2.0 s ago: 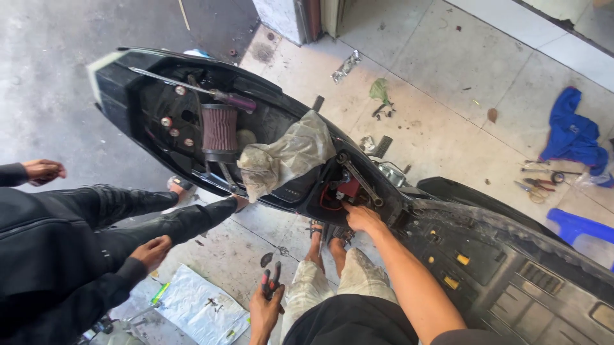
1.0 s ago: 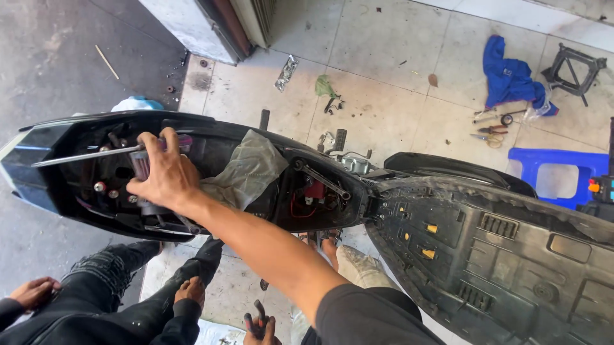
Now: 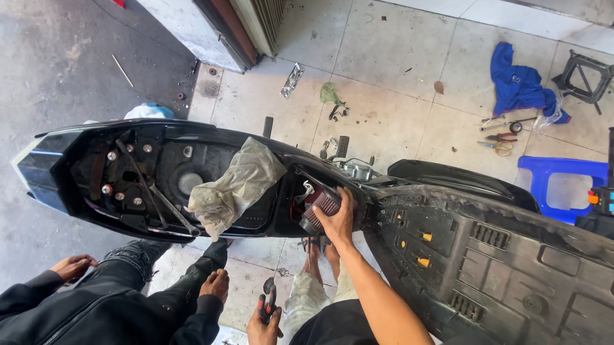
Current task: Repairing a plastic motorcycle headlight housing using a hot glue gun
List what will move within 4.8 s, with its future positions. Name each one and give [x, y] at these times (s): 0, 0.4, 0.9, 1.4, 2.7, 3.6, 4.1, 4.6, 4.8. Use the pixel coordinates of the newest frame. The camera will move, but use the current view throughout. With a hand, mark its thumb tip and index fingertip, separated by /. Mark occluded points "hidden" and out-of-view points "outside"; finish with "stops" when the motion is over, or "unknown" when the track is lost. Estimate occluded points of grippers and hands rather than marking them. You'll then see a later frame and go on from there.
purple cylindrical air filter: [319, 213] [304, 202] [302, 197] stops
red and black pliers: [268, 302] [266, 301] [265, 307] [243, 328] [191, 229] [298, 296] [295, 301] [270, 304] [264, 306]
dark metal wrench: [142, 182] [142, 182] [142, 182] [148, 164] [332, 217] hidden hidden [328, 202] [328, 202]
silver socket wrench: [173, 209] [173, 209] [173, 209] hidden hidden [350, 240] [343, 219] [337, 201] [337, 201]
left hand: [279, 311]/[270, 303] [279, 311]/[277, 313] [278, 310]/[275, 309] [261, 321]/[258, 323] [305, 186]/[311, 190] [315, 199]/[312, 194] [300, 201]/[303, 203] [273, 325]/[268, 320] [266, 322]/[264, 318]
right hand: [315, 209]/[340, 189] [292, 204]/[318, 178] [170, 222]/[184, 202] [156, 194]/[158, 195] [324, 217]/[326, 211] [348, 258]/[354, 241] [330, 209]/[329, 199] [315, 242]/[321, 216] [299, 208]/[297, 188]

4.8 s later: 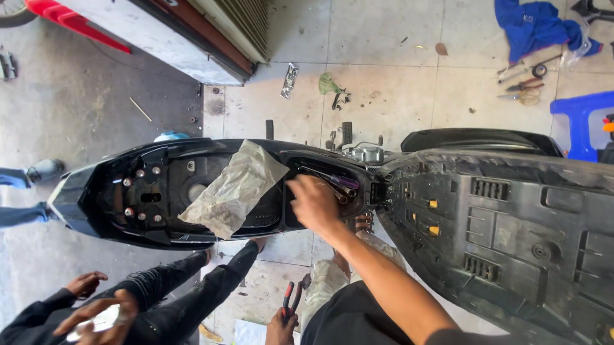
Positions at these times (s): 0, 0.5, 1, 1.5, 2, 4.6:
dirty beige rag: [235, 190] [225, 200] [205, 210] [314, 203] [339, 195] [339, 195]
red and black pliers: [292, 302] [297, 303] [290, 302] [296, 298] [296, 280] hidden
left hand: [295, 316]/[294, 313] [300, 319]/[298, 315] [295, 317]/[293, 312] [299, 315]/[298, 310] [301, 299]/[300, 294] [328, 181]/[324, 194]
right hand: [297, 202]/[290, 183] [264, 183]/[252, 174] [217, 235]/[199, 204] [310, 215]/[314, 194] [324, 243]/[328, 224] outside

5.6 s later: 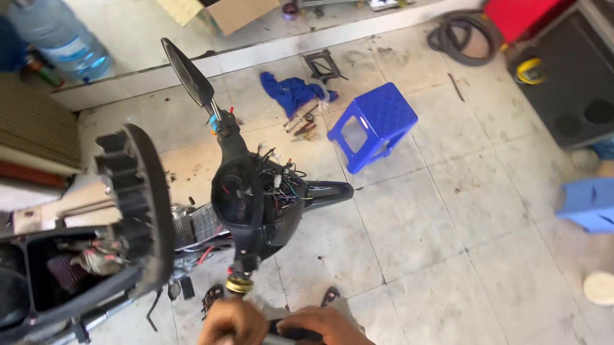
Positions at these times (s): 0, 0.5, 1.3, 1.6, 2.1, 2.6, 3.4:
translucent glue stick: [278, 340] [358, 209] [325, 79] [295, 53] outside outside outside
left hand: [234, 340]/[241, 339] [356, 209]/[359, 201] [335, 75]/[333, 79] [294, 67]/[290, 67] [186, 49]/[182, 58] outside outside
right hand: [297, 343]/[282, 328] [381, 220]/[367, 214] [374, 95]/[368, 92] [312, 31]/[301, 35] outside outside outside

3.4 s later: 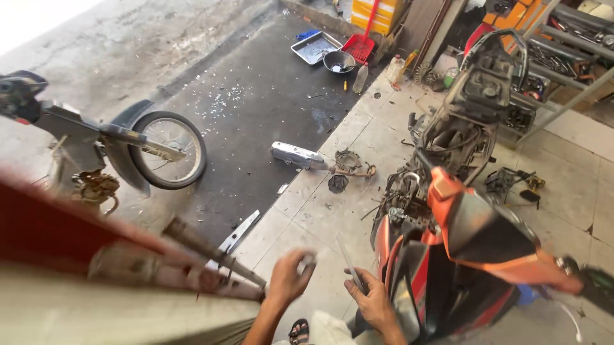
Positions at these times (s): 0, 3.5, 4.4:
translucent glue stick: [350, 265] outside [316, 8]
left hand: [312, 265]/[313, 255] outside outside
right hand: [346, 285]/[346, 274] outside [293, 0]/[294, 1]

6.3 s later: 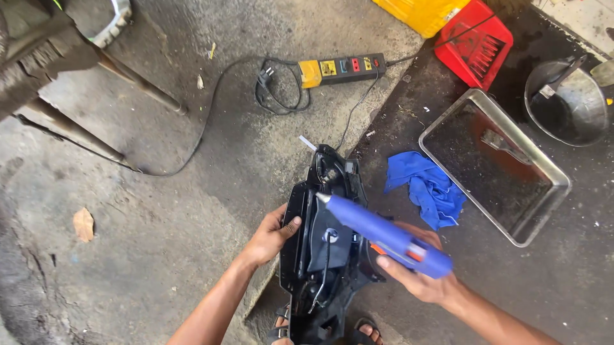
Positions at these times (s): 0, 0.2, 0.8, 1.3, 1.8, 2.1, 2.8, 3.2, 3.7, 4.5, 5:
blue hot glue gun: [386, 236] [406, 237] [388, 237] [362, 231] [360, 230] [356, 232] [352, 239] stops
black plastic headlight housing: [324, 244] [331, 244] [331, 234] [327, 234] stops
left hand: [298, 220]/[306, 208] [302, 225]/[309, 216] [309, 215]/[303, 197] [305, 215]/[296, 196] [304, 218]/[295, 198] [304, 219]/[297, 200] stops
right hand: [381, 265]/[375, 240] [399, 266]/[385, 240] [382, 264]/[385, 233] [361, 255]/[371, 240] [359, 251]/[370, 247] [356, 253]/[371, 250] [360, 256]/[374, 246] [363, 260]/[368, 237] [363, 257]/[372, 243] [364, 255]/[374, 242] [368, 258]/[370, 231]

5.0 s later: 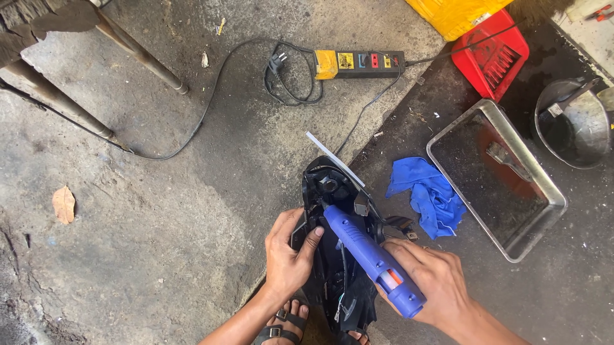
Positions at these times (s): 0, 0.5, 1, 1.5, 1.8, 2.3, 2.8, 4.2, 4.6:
right hand: [383, 278]/[387, 249] [379, 273]/[388, 259] [377, 272]/[389, 261] [383, 276]/[386, 249] [386, 277]/[390, 253] [387, 282]/[394, 262] [385, 287]/[387, 248] [386, 284]/[390, 253] [383, 282]/[387, 257]

